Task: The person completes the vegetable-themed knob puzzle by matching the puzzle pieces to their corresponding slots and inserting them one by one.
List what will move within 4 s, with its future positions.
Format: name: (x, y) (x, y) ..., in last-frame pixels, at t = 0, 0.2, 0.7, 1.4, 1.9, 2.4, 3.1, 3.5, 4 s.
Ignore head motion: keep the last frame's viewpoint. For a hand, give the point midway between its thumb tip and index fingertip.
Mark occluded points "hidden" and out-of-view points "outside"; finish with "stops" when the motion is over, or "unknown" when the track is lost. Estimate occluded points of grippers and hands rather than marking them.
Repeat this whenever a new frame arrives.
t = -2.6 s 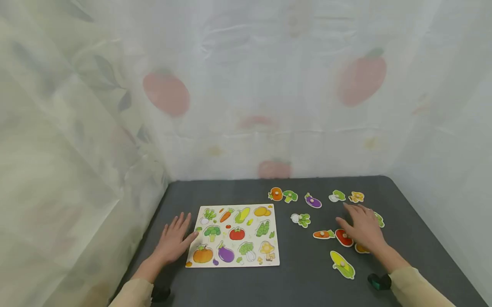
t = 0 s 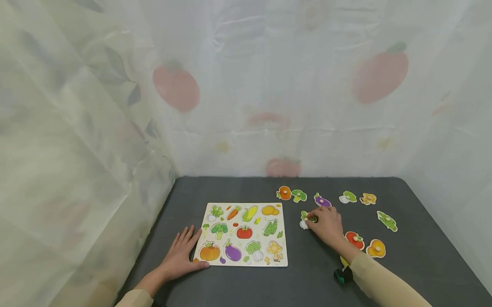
white radish puzzle piece: (306, 220) (306, 219) (290, 208) (247, 205) (230, 208) (218, 212) (215, 214) stops
right hand: (303, 221) (302, 221) (287, 210) (241, 207) (224, 209) (214, 213) (209, 214) stops

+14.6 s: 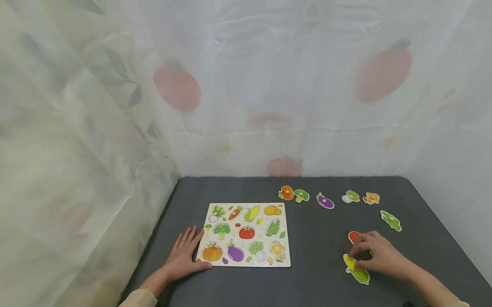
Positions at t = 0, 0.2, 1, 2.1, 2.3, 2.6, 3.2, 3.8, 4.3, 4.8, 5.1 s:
yellow corn puzzle piece: (356, 269) (356, 269) (356, 269) (337, 246) (321, 229) (295, 215) (262, 212) (252, 215) stops
right hand: (347, 264) (351, 269) (351, 273) (334, 248) (318, 233) (293, 218) (258, 212) (248, 215) stops

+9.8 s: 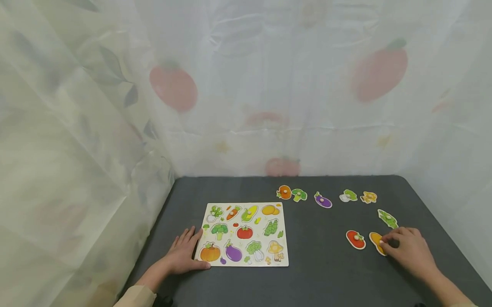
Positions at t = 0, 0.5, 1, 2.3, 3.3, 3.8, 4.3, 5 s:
golden potato puzzle piece: (379, 244) (379, 240) (368, 226) (271, 209) stops
right hand: (377, 247) (377, 244) (366, 231) (269, 208) (267, 211) (266, 211) (279, 202) (298, 195)

